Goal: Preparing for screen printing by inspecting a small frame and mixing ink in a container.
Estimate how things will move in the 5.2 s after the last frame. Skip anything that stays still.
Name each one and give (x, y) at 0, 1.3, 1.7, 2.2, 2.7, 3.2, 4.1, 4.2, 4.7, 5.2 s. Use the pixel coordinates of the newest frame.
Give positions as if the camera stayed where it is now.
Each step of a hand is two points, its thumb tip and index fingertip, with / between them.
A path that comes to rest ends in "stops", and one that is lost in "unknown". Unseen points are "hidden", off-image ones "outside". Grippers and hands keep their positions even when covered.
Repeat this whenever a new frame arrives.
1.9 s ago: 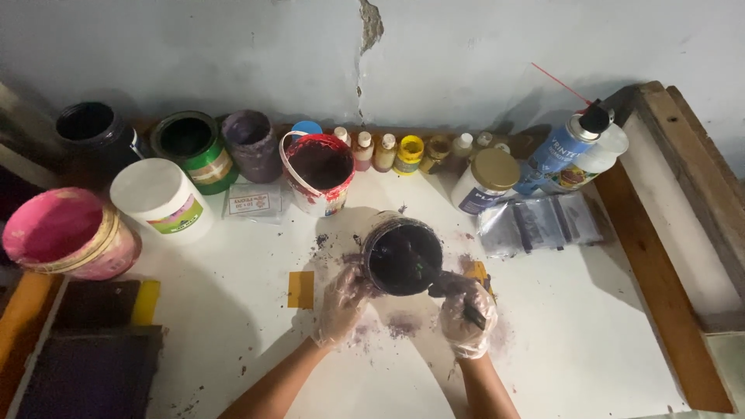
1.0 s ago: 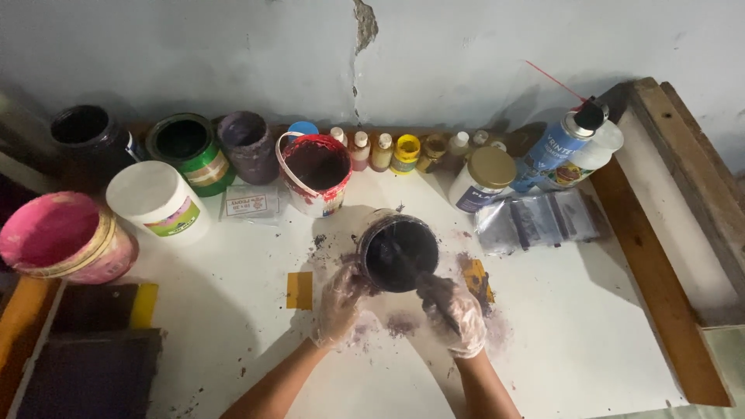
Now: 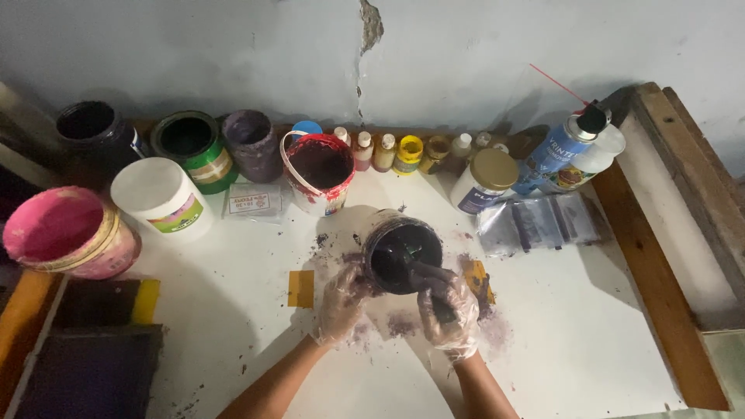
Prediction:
green mixing spatula: (409, 261) (422, 267) (433, 272) (422, 270) (416, 258) (415, 273) (424, 260) (424, 266) (414, 273) (420, 257)
ink-stained rag: (434, 285) (455, 284) (464, 285) (456, 279) (458, 272) (442, 291) (458, 277) (449, 283) (443, 284) (451, 273)
right hand: (427, 286)/(418, 285) (443, 281)/(441, 271) (458, 275)/(459, 271) (458, 266)/(462, 262) (476, 285)/(484, 253) (443, 288)/(436, 281) (479, 280)/(483, 272) (462, 284)/(449, 281) (460, 291)/(461, 269) (460, 276)/(469, 264)

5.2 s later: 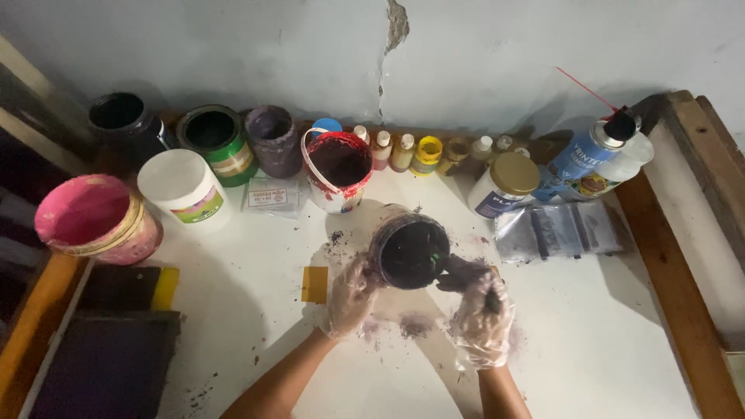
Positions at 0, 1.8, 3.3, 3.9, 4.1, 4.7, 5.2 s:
green mixing spatula: (435, 260) (412, 267) (430, 260) (421, 263) (417, 259) (417, 262) (407, 268)
ink-stained rag: (466, 277) (449, 283) (451, 286) (449, 293) (434, 288) (440, 289) (426, 297)
right hand: (475, 281)/(485, 268) (466, 278)/(463, 271) (457, 291)/(454, 280) (435, 302)/(429, 289) (414, 298)/(411, 283) (425, 294)/(420, 285) (419, 289)/(411, 282)

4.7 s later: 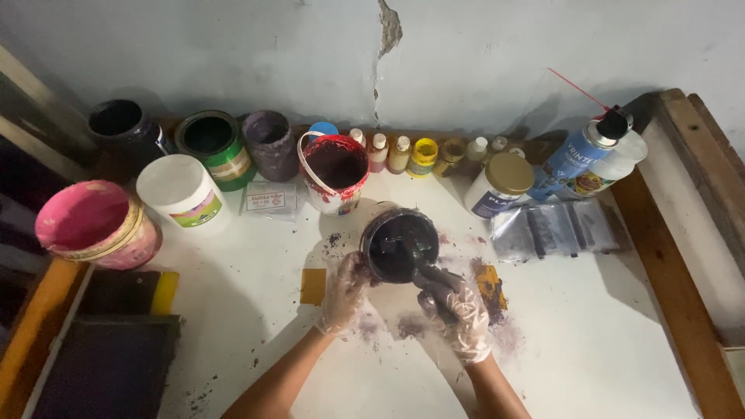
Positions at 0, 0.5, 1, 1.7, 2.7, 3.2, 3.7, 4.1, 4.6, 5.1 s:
ink-stained rag: (436, 286) (423, 295) (428, 289) (434, 289) (457, 285) (441, 298) (458, 285) (446, 294) (450, 282) (462, 276)
left hand: (366, 273)/(378, 265) (370, 266)/(372, 257) (370, 269)/(377, 258) (377, 271)/(379, 263) (379, 275)/(378, 260) (378, 275)/(376, 263) (377, 270)/(379, 263) (382, 273)/(380, 255) stops
right hand: (422, 292)/(417, 283) (416, 287)/(408, 281) (423, 287)/(413, 280) (421, 291)/(412, 285) (473, 288)/(474, 272) (472, 283)/(464, 296) (459, 277)/(485, 263) (482, 285)/(476, 269) (448, 290)/(480, 262) (452, 283)/(487, 257)

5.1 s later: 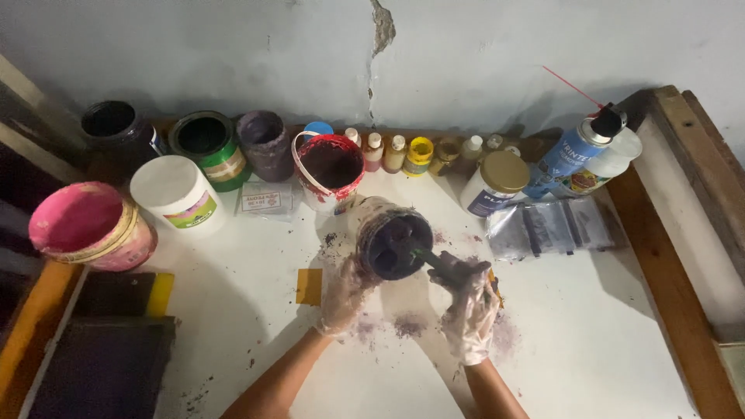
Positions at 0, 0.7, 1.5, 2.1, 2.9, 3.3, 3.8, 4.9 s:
green mixing spatula: (419, 253) (406, 267) (410, 252) (409, 259) (407, 269) (414, 261) (408, 268) (403, 257)
ink-stained rag: (458, 275) (440, 284) (448, 281) (436, 287) (429, 292) (448, 286) (439, 286) (438, 286)
left hand: (378, 277)/(372, 261) (379, 278)/(371, 253) (367, 272)/(378, 264) (352, 282)/(375, 272) (370, 276)/(372, 260) stops
right hand: (447, 281)/(481, 255) (435, 293)/(468, 264) (445, 274)/(448, 266) (453, 289)/(429, 278) (440, 289)/(418, 283) (445, 286)/(454, 278) (438, 298)/(458, 280) (423, 294)/(445, 287)

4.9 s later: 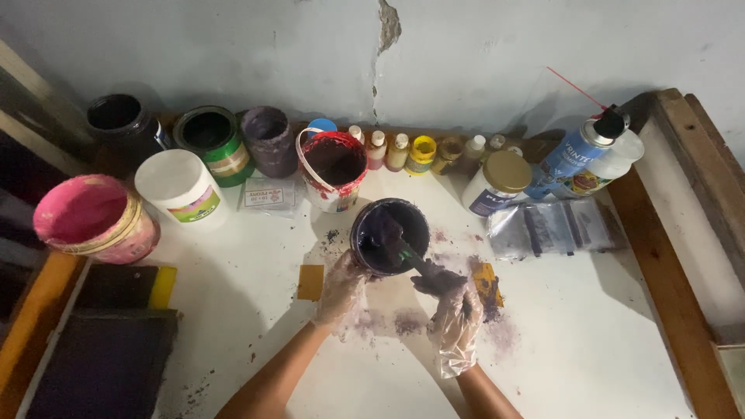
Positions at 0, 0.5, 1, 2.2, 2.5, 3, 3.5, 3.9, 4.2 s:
tub of dark purple ink: (389, 236) (397, 244) (397, 242) (403, 203) stops
green mixing spatula: (407, 253) (412, 259) (416, 259) (441, 216) stops
ink-stained rag: (441, 283) (440, 287) (443, 286) (468, 277) (463, 272) (457, 262) (457, 266) (437, 275) (415, 287)
stack of clear plastic bags: (269, 196) (269, 196) (269, 196) (269, 196) (269, 196) (268, 199) (272, 200) (279, 206) (360, 265)
left hand: (374, 270)/(373, 255) (379, 277)/(387, 270) (380, 277)/(386, 269) (390, 234)/(383, 220) (387, 230)/(369, 232) (258, 220)/(266, 203) (267, 207)/(268, 203) (281, 213)/(285, 210) (341, 270)/(346, 265)
right hand: (426, 290)/(449, 283) (452, 293)/(429, 282) (459, 291)/(461, 281) (476, 257)/(459, 259) (450, 270)/(461, 255) (455, 285)/(458, 248) (454, 277)/(463, 256) (428, 262)/(426, 254) (396, 290)/(399, 283)

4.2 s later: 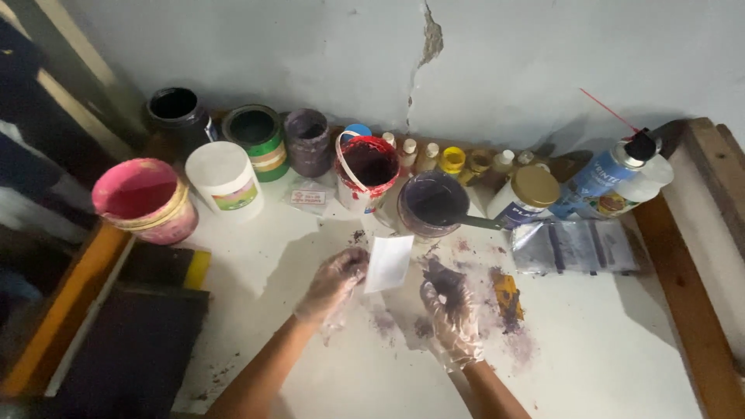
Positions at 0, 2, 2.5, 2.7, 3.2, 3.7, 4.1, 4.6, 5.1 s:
ink-stained rag: (445, 285) (434, 294) (433, 292) (436, 289) (434, 296) (463, 283) (491, 284) (495, 288) (499, 287)
stack of clear plastic bags: (389, 263) (404, 273) (402, 285) (402, 288) (408, 293) (429, 274) (453, 264) (462, 262) (469, 258)
left hand: (371, 266)/(374, 263) (401, 289)/(387, 256) (390, 285)/(388, 257) (399, 287)/(395, 261) (398, 297)/(402, 279) (389, 318)/(407, 290) (406, 291)/(395, 279) (376, 266)/(383, 280) (391, 281)/(396, 275)
right hand: (427, 286)/(429, 281) (403, 304)/(390, 277) (405, 295)/(404, 281) (414, 292)/(415, 273) (412, 304)/(416, 285) (428, 309)/(441, 274) (466, 267)/(468, 283) (470, 275)/(470, 286) (482, 269)/(470, 286)

